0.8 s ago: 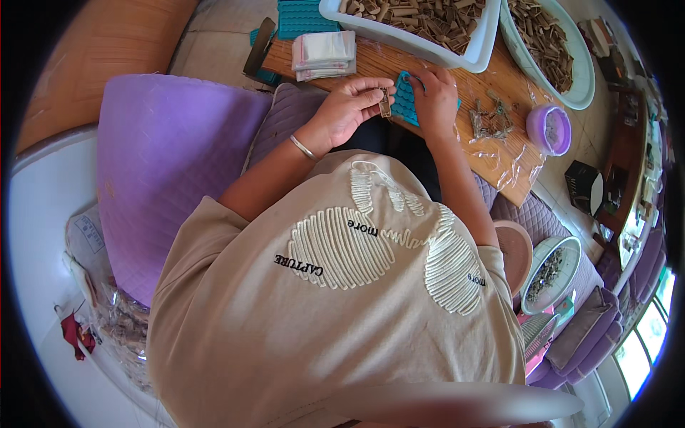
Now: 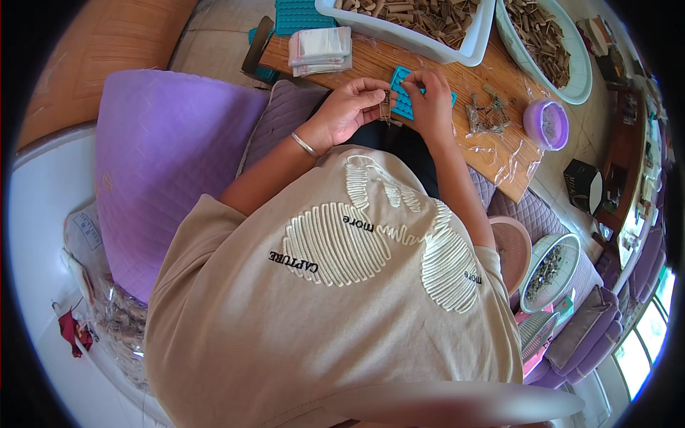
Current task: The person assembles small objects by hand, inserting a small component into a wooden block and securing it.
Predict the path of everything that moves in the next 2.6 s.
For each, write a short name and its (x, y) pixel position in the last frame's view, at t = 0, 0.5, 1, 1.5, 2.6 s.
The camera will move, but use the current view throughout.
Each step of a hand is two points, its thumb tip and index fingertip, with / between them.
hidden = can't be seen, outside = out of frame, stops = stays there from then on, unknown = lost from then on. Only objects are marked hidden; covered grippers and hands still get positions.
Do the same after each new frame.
small wooden block with metal clip: (385, 106) (395, 129) (407, 124) (404, 129) (404, 132)
small white disc: hidden (439, 94) (427, 106) (414, 119) (415, 120)
left hand: (381, 92)/(388, 86) (398, 119)/(404, 113) (408, 111)/(414, 107) (409, 118)/(413, 114) (410, 120)/(415, 116)
right hand: (405, 86)/(410, 82) (412, 121)/(416, 116) (442, 99)/(444, 95) (420, 125)/(422, 120) (421, 125)/(424, 122)

